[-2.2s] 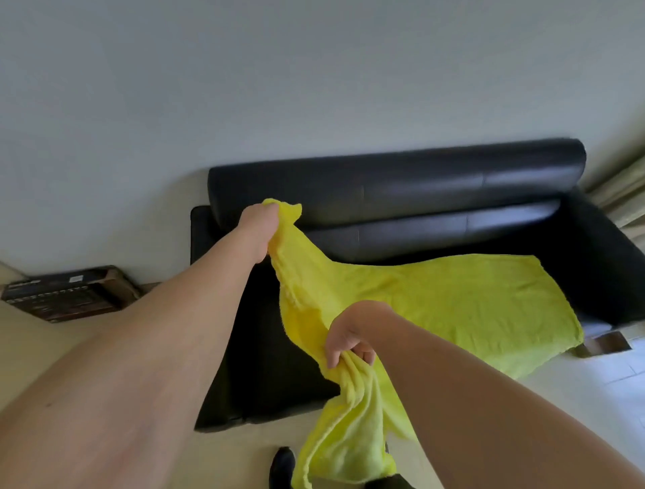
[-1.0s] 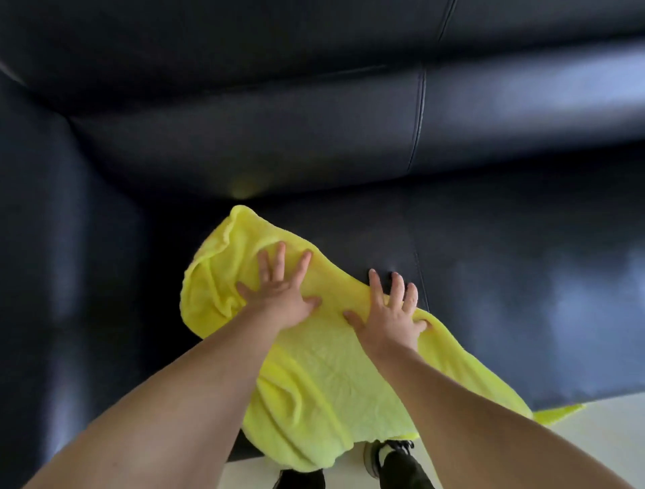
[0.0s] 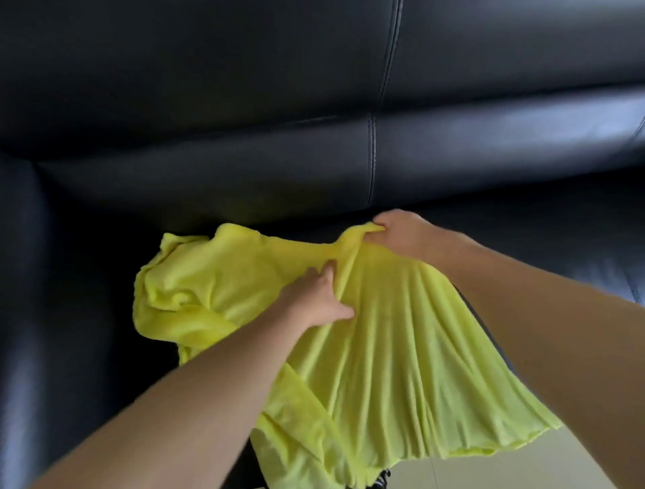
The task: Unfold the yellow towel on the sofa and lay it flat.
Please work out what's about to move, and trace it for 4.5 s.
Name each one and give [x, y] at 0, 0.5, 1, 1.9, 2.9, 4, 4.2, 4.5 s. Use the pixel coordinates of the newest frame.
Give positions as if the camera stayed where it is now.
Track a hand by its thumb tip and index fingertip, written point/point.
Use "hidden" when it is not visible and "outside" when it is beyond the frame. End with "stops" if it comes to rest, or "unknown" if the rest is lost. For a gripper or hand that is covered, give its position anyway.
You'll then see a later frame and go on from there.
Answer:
yellow towel: [363, 363] [345, 347] [399, 336] [440, 330] [515, 274] outside outside [630, 287]
left hand: [347, 305]/[334, 265] [251, 223]/[248, 221] [394, 275]/[351, 243] [417, 254]/[406, 225] [529, 294]/[502, 263] outside outside/[642, 202] outside/[637, 197]
right hand: [364, 235]/[371, 238] [433, 339]/[448, 332] [440, 233]/[434, 209] [563, 211]/[563, 210] outside outside outside outside

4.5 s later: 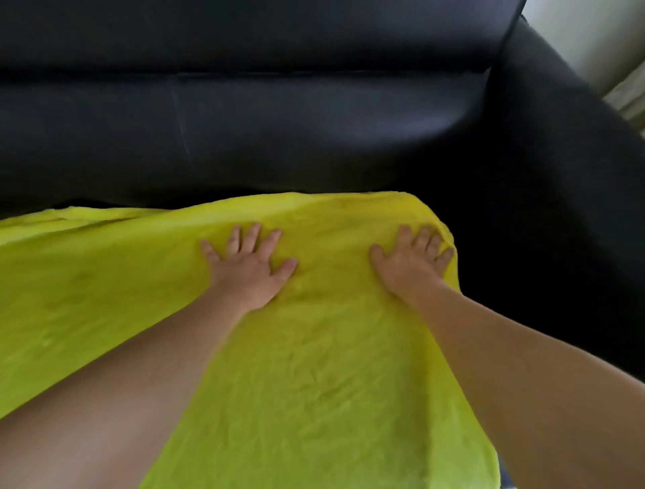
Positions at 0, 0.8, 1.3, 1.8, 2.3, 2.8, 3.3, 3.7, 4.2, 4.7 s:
yellow towel: [262, 348] [276, 334] [323, 312] [336, 297] [332, 304] [329, 297] [328, 300] [333, 297] [335, 286] [332, 289]
left hand: [293, 258]/[276, 229] [304, 258]/[294, 229] [366, 237]/[374, 203] [372, 243]/[361, 220] [374, 250]/[361, 221] [379, 237]/[365, 214] [386, 239]/[372, 214] [387, 234]/[375, 206] [391, 227]/[378, 200] [368, 218]/[344, 195]
right hand: [377, 247]/[409, 230] [407, 240]/[418, 225] [486, 188]/[478, 177] [433, 214]/[428, 197] [437, 223]/[439, 219] [425, 225]/[418, 211] [423, 228]/[424, 208] [418, 228]/[418, 205] [422, 218]/[423, 195] [426, 216]/[428, 193]

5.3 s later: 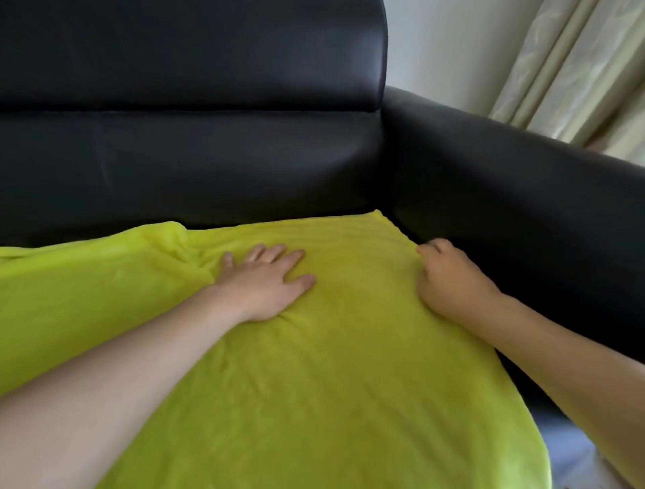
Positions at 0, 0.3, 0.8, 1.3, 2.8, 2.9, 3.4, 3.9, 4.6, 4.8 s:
yellow towel: [267, 358] [258, 381] [250, 406] [198, 362] [225, 409] [224, 398] [204, 372] [158, 372] [154, 356] [151, 355]
left hand: [313, 273]/[303, 247] [334, 297]/[330, 265] [319, 293]/[311, 262] [459, 288]/[433, 284] [309, 284]/[292, 257] [288, 268]/[269, 245] [197, 237]/[184, 221] [172, 278]/[162, 254] [84, 267]/[97, 269] [79, 238]/[77, 236]
right hand: [424, 268]/[417, 253] [429, 296]/[431, 297] [459, 317]/[472, 330] [522, 353]/[505, 361] [374, 282]/[382, 258] [378, 285]/[389, 261] [277, 244]/[290, 218] [250, 239]/[271, 243] [247, 231]/[241, 224] [253, 220]/[247, 215]

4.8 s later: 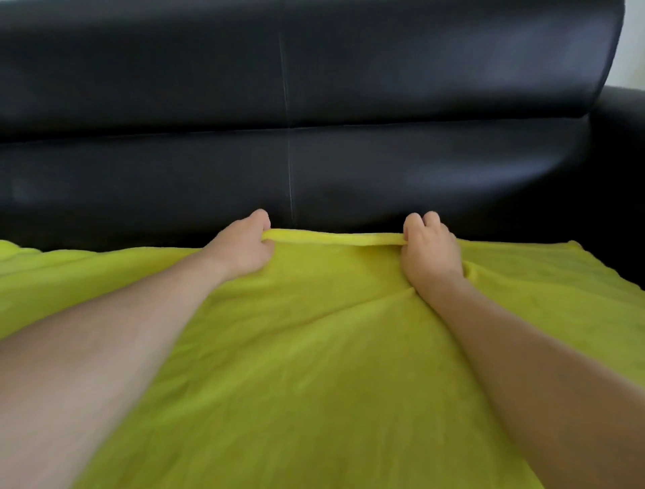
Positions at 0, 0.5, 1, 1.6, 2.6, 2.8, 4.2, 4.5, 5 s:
yellow towel: [312, 363] [328, 355] [329, 356] [335, 353] [332, 358] [334, 359] [391, 353] stops
left hand: [267, 241]/[266, 239] [337, 270]/[338, 252] [336, 246]/[335, 253] [324, 228]/[309, 235] [317, 222]/[319, 225] [303, 229]/[320, 228] [432, 270]/[425, 248] stops
right hand: [417, 239]/[411, 232] [396, 246]/[401, 256] [396, 259]/[383, 234] [396, 256]/[394, 263] [394, 256]/[407, 251] [393, 255]/[408, 249] [495, 249]/[526, 243] [489, 250]/[512, 242] [521, 250]/[557, 243]

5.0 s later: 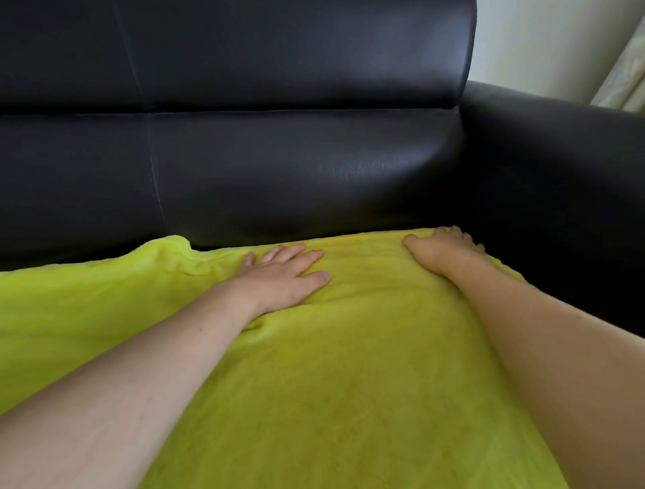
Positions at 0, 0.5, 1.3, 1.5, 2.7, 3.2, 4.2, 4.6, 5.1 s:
yellow towel: [292, 363] [251, 372] [73, 422] [73, 416] [51, 407] [49, 416] outside outside outside
left hand: [326, 271]/[321, 248] [288, 249]/[289, 220] outside/[22, 270] [8, 290]/[20, 301] [46, 290]/[84, 284] [32, 292]/[61, 275] outside outside outside
right hand: [411, 239]/[442, 229] [377, 234]/[392, 226] [110, 245]/[130, 245] [125, 267]/[146, 256] [144, 271]/[164, 266] [137, 272]/[177, 266] outside outside outside

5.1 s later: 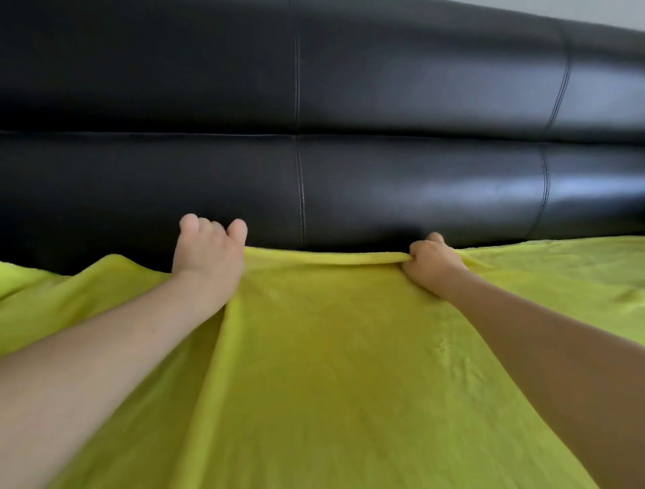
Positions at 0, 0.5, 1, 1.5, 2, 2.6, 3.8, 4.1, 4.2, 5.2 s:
yellow towel: [343, 363] [385, 368] [397, 391] [383, 357] [390, 351] [410, 368] [395, 359] [391, 361] [391, 361] [255, 384]
left hand: [233, 254]/[231, 238] [357, 288]/[345, 276] [354, 339]/[348, 347] [346, 254]/[346, 255] [332, 233]/[339, 233] [397, 302]/[382, 273] [355, 269]/[336, 256] [350, 274]/[326, 257] [349, 274]/[323, 256] [145, 292]/[129, 277]
right hand: [412, 259]/[414, 264] [422, 268]/[432, 264] [425, 321]/[432, 329] [431, 249]/[424, 249] [432, 244]/[434, 243] [445, 275]/[456, 279] [438, 264]/[442, 251] [426, 267]/[423, 252] [428, 266]/[424, 252] [251, 285]/[255, 271]

